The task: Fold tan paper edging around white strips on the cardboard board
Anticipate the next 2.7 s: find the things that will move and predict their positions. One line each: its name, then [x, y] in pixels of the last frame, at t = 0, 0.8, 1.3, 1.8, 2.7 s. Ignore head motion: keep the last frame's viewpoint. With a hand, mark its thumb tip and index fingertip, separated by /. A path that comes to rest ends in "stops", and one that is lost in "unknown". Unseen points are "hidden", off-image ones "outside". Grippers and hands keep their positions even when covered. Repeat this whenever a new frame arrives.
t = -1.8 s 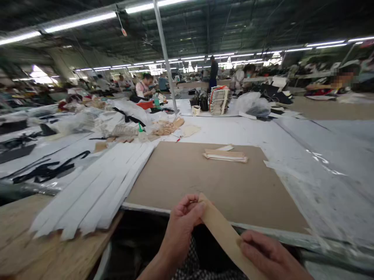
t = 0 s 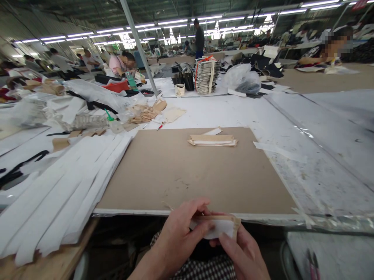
tan paper strip with white backing: [212, 226] [224, 232] [218, 223] [214, 202] [207, 196]
left hand: [208, 222]/[210, 207] [216, 231]/[223, 226] [213, 223]/[223, 217] [209, 202]/[214, 188] [220, 196]/[224, 193]
right hand: [223, 232]/[214, 216] [223, 233]/[211, 227] [217, 223]/[210, 224] [231, 196]/[233, 189] [235, 197]/[225, 190]

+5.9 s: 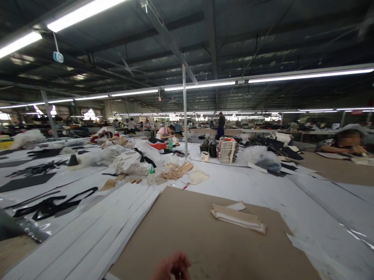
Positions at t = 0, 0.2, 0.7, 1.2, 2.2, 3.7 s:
tan paper strip with white backing: hidden hidden [246, 255] [239, 207] stops

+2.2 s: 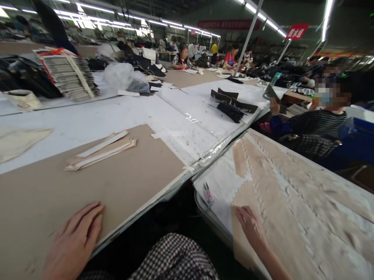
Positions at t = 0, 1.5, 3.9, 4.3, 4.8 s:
tan paper edging strip: [241, 237] hidden [100, 224] [96, 227] [96, 227]
left hand: [100, 220]/[105, 202] outside/[165, 246] outside outside/[63, 256] outside
right hand: [237, 212]/[235, 210] outside [144, 199]/[150, 187] unknown

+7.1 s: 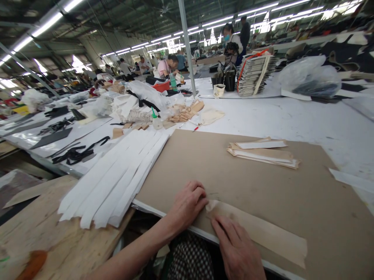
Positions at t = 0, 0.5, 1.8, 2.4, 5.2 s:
left hand: [206, 200]/[206, 201] [207, 197]/[207, 206] [201, 181]/[205, 181] [207, 217]/[222, 215] [120, 196]/[122, 196]
right hand: [225, 239]/[213, 221] [224, 237]/[211, 220] [219, 235]/[208, 218] [224, 247]/[215, 222] unknown

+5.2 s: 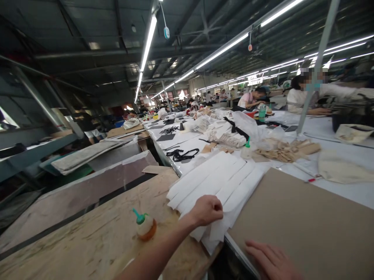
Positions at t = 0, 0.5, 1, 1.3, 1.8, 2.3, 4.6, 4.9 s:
white strip: [219, 227] [233, 204] [248, 222] outside hidden hidden hidden hidden
left hand: [220, 212]/[220, 214] [226, 211]/[227, 213] [238, 230]/[232, 234] outside unknown

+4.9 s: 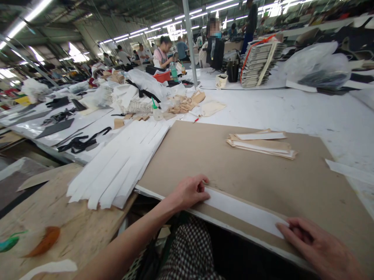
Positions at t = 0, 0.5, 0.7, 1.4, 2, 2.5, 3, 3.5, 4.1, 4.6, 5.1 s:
tan paper edging strip: [247, 202] [247, 202] [247, 202] [247, 202] [247, 202] [247, 202] [247, 202] [240, 194] stops
white strip: [244, 211] [243, 208] [245, 208] [242, 202] stops
left hand: [208, 197]/[210, 188] [209, 194]/[215, 189] [215, 205]/[221, 205] [211, 199]/[222, 203] [272, 232]/[280, 229] [274, 234]/[283, 229] [275, 235]/[285, 229] [275, 233]/[286, 228] [275, 234]/[283, 230] [273, 233]/[282, 230] [277, 225]/[287, 222]
right hand: [281, 228]/[289, 234] [286, 224]/[276, 215] [286, 226]/[273, 222] [326, 233]/[313, 225] [294, 236]/[293, 235] [298, 244]/[291, 234] [299, 245]/[289, 231] [300, 249]/[286, 227] [304, 245]/[286, 229] [304, 252]/[284, 231] [309, 236]/[294, 219]

